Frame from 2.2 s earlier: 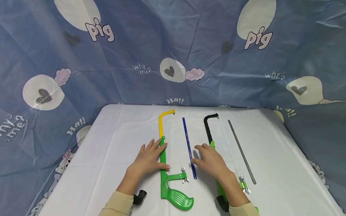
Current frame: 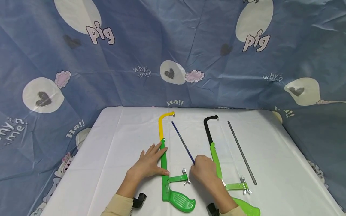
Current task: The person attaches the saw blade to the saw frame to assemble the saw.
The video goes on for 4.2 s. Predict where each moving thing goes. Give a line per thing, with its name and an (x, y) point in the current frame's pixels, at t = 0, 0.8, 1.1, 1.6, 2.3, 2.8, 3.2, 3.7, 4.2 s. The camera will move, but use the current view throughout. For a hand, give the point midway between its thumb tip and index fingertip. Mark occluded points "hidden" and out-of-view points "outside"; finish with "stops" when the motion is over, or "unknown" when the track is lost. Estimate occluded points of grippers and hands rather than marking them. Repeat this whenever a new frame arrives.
blue saw blade: (185, 147) (187, 144) (188, 145) (188, 144) (186, 144) (187, 141) (187, 139) stops
right hand: (193, 168) (195, 161) (196, 159) (197, 157) (193, 158) (193, 155) (192, 153) stops

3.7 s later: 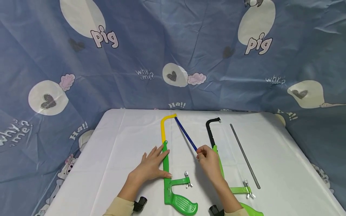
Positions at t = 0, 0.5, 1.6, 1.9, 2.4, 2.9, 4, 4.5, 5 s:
blue saw blade: (190, 140) (191, 140) (185, 141) (184, 142) (181, 143) stops
right hand: (195, 153) (196, 153) (189, 157) (186, 159) (183, 161) (181, 162) stops

